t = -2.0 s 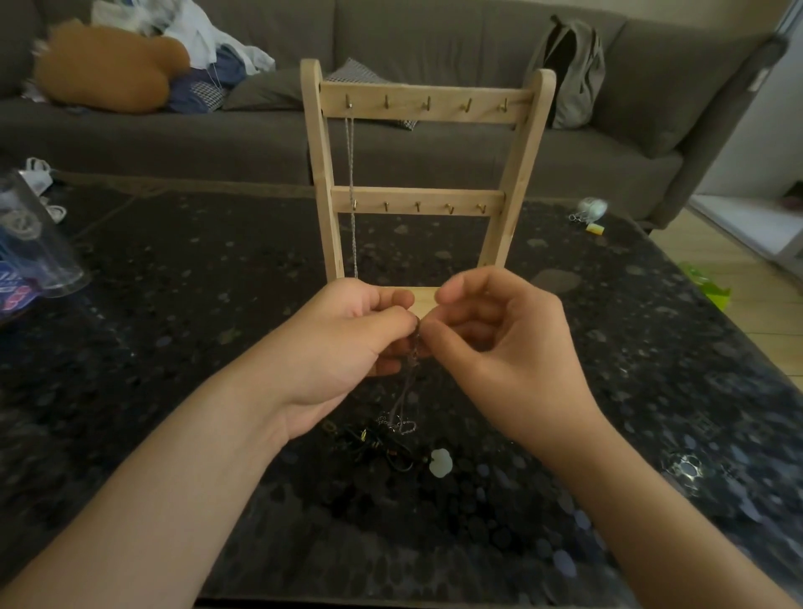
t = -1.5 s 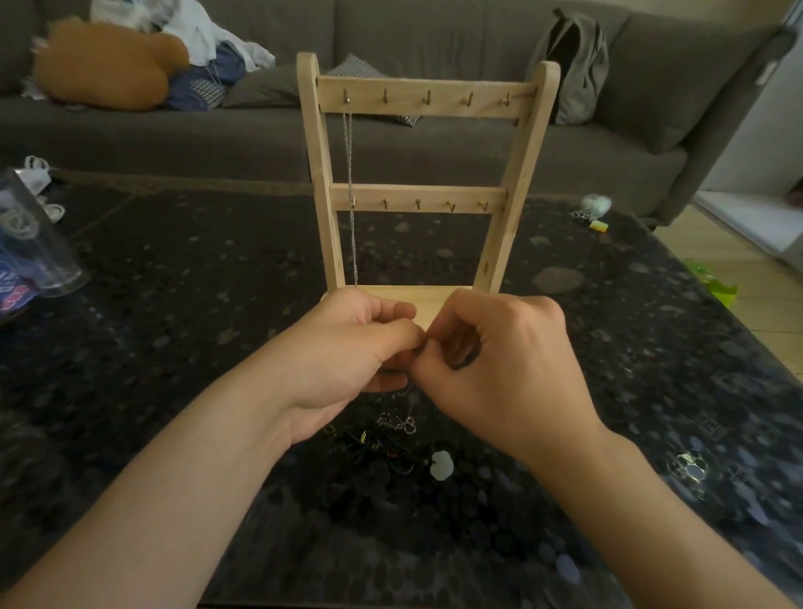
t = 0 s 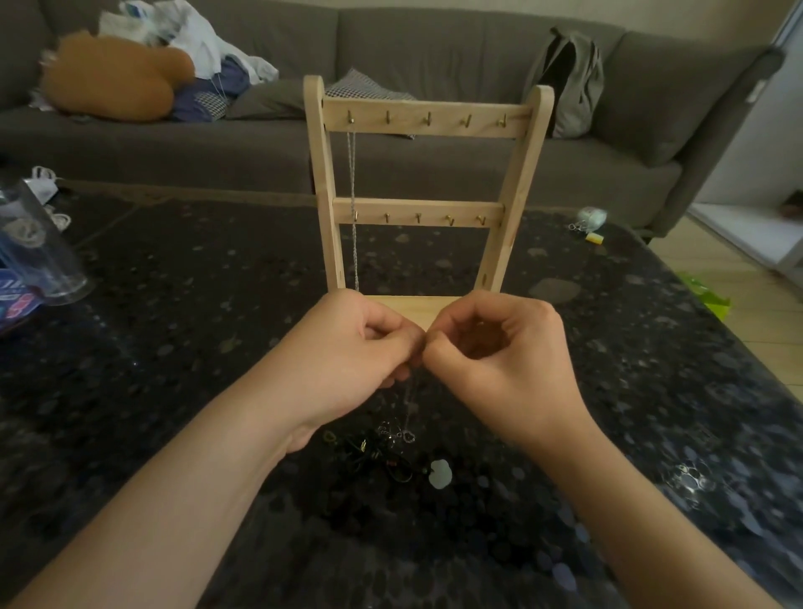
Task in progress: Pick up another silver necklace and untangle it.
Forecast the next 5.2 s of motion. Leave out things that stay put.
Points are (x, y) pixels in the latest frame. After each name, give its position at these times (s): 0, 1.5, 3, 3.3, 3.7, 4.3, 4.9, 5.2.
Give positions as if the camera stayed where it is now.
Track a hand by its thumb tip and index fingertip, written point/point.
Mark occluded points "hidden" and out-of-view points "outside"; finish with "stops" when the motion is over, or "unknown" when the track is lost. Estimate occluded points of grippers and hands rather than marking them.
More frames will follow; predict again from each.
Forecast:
silver necklace with letter pendant: (404, 417) (414, 413) (409, 419) (391, 419) (390, 416) (399, 413) (423, 379) (432, 353)
left hand: (419, 334)/(434, 350) (426, 321)/(453, 341) (414, 337)/(438, 343) (409, 322)/(432, 341) (402, 317)/(417, 332) (398, 323)/(411, 341) (402, 328)/(419, 342) (399, 319)/(418, 328)
right hand: (430, 340)/(432, 342) (447, 322)/(444, 340) (444, 312)/(436, 338) (440, 306)/(425, 341) (432, 333)/(438, 309) (440, 329)/(438, 332) (470, 333)/(471, 350) (464, 330)/(477, 357)

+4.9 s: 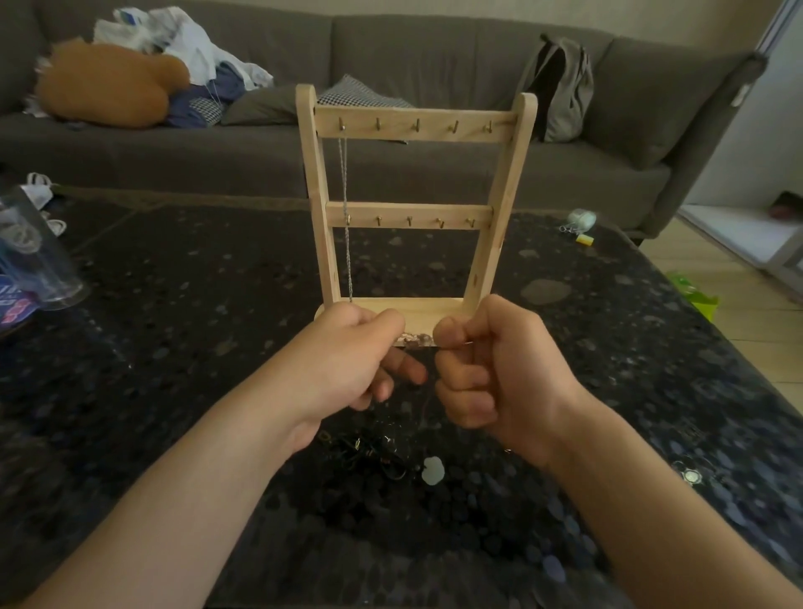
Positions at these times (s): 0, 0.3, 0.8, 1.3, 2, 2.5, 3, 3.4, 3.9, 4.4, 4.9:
silver necklace with letter pendant: (414, 377) (423, 351) (420, 312) (435, 306) (407, 319) (394, 349) (396, 447) stops
left hand: (394, 327)/(411, 341) (391, 319)/(410, 327) (373, 281)/(386, 297) (433, 302)/(431, 332) (413, 323)/(414, 294) (361, 360)/(387, 299) (378, 313)/(384, 348) (381, 303)/(408, 302) (382, 318)/(413, 282) (401, 296)/(427, 280) (422, 338)/(452, 309)
right hand: (459, 331)/(459, 348) (454, 329)/(466, 355) (458, 289)/(446, 299) (485, 275)/(470, 274) (495, 279)/(488, 240) (568, 276)/(527, 271) (520, 302)/(492, 295) (472, 295)/(438, 309) (452, 304)/(426, 319) (456, 305)/(424, 327) (459, 315)/(420, 311)

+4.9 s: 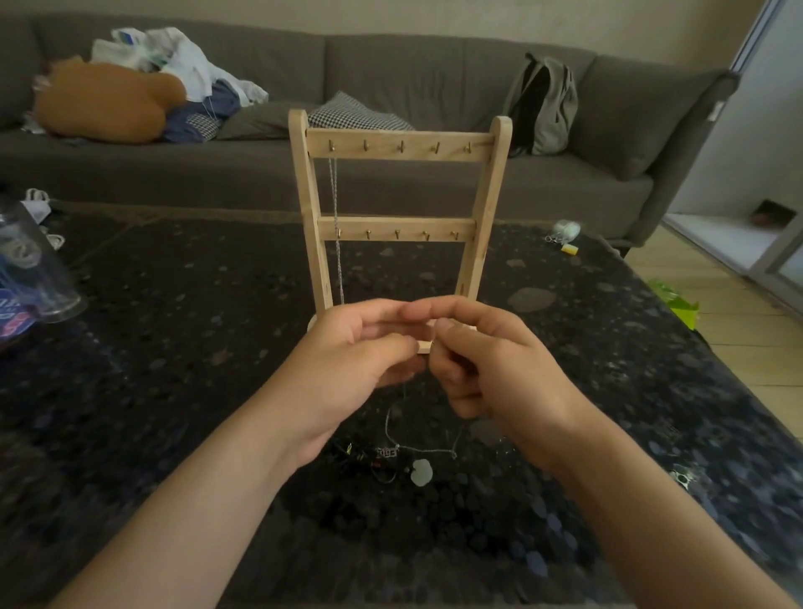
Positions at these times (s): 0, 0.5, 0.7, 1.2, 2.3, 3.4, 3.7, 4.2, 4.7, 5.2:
left hand: (407, 344)/(435, 317) (424, 349)/(438, 353) (415, 344)/(431, 355) (400, 322)/(415, 329) (390, 302)/(405, 310) (397, 314)/(403, 308) (401, 319)/(405, 311) (406, 316)/(409, 310) (411, 318)/(414, 310) (403, 322)/(410, 313)
right hand: (442, 322)/(406, 318) (452, 344)/(421, 324) (454, 337)/(434, 320) (437, 349)/(414, 391) (441, 317)/(425, 322) (430, 328)/(421, 318) (432, 332)/(421, 319) (427, 336)/(427, 324) (432, 335)/(429, 338) (431, 331)/(428, 331)

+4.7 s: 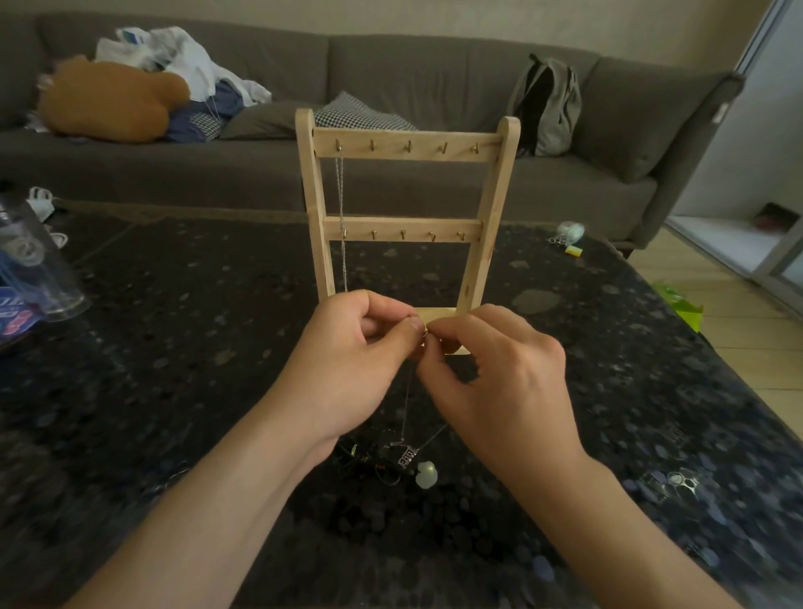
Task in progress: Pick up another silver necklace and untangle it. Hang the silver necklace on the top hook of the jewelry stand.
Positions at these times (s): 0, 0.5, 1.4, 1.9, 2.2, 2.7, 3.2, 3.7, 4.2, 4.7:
silver necklace with letter pendant: (406, 453) (407, 454) (408, 453) (414, 453) (422, 451) (423, 446) (440, 471) (444, 406) (414, 315) (378, 317)
left hand: (418, 320)/(420, 312) (410, 324)/(416, 314) (415, 322)/(418, 307) (421, 310)/(422, 305) (405, 303)/(417, 317) (407, 293)/(428, 280) (402, 255)/(416, 291) (365, 206)/(387, 203) (361, 113)/(359, 109) (362, 144)/(362, 139)
right hand: (438, 337)/(436, 339) (438, 332)/(435, 333) (437, 329)/(431, 332) (451, 317)/(443, 320) (451, 315)/(445, 311) (447, 305)/(441, 304) (450, 280)/(451, 290) (459, 194)/(455, 206) (442, 121)/(439, 130) (427, 144)/(426, 162)

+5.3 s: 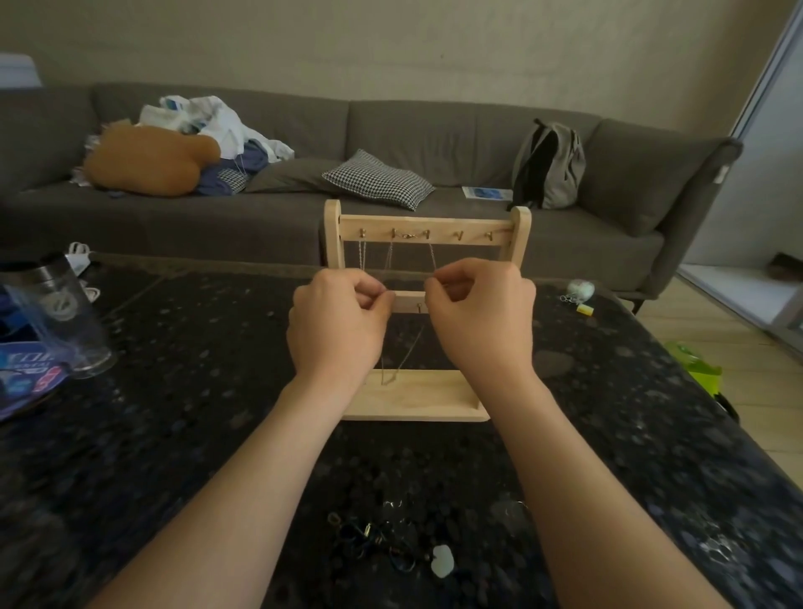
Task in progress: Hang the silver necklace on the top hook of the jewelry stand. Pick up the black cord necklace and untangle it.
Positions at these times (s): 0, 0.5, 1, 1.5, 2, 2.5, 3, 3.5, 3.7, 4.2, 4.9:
black cord necklace with jade pendant: (389, 546) (389, 546) (389, 546) (380, 539) (414, 483) (417, 387) (419, 390) (414, 389) (416, 401) (420, 387) (416, 390)
left hand: (388, 287)/(387, 283) (393, 295)/(389, 289) (406, 375)/(397, 391) (361, 574)/(391, 515) (415, 449)/(416, 469) (401, 374)/(415, 371) (387, 359)/(408, 347) (398, 350)/(400, 338) (413, 355)/(414, 345) (402, 379)/(401, 342) (421, 397)/(422, 371)
right hand: (435, 275)/(433, 274) (428, 282)/(430, 281) (412, 367)/(411, 375) (391, 565)/(386, 542) (417, 495)/(424, 503) (443, 404)/(418, 406) (434, 396)/(419, 396) (427, 387)/(412, 392) (433, 373)/(422, 392) (442, 386)/(424, 391) (435, 389)/(422, 382)

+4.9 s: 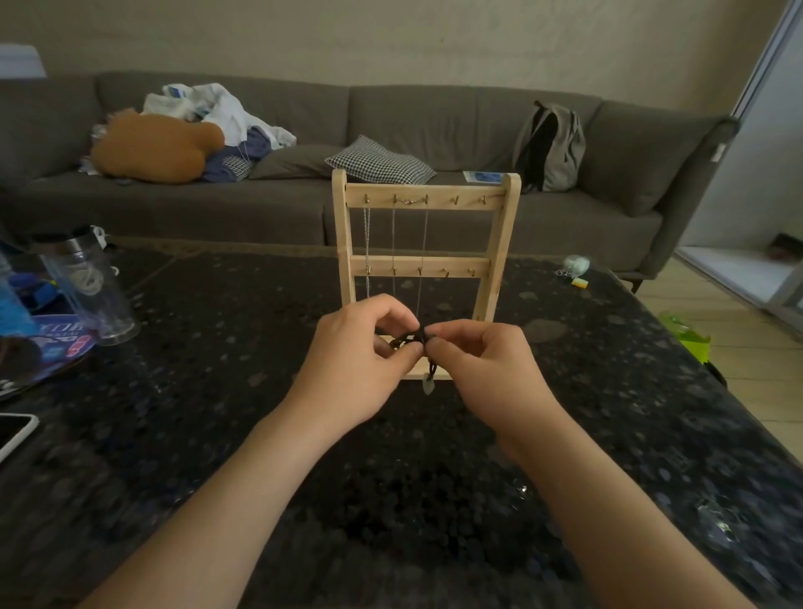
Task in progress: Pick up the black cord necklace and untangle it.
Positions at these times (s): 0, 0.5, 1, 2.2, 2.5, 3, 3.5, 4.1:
left hand: (422, 344)/(423, 320) (421, 340)/(419, 336) (412, 327)/(416, 318) (398, 340)/(414, 327) (415, 348)/(420, 336) (413, 339)/(431, 337) (425, 336)/(426, 335) (396, 318)/(427, 336)
right hand: (434, 337)/(423, 331) (441, 328)/(431, 333) (446, 328)/(436, 332) (433, 347)/(424, 346) (438, 338)/(425, 337) (430, 342)/(432, 326) (438, 336)/(433, 332) (433, 342)/(433, 308)

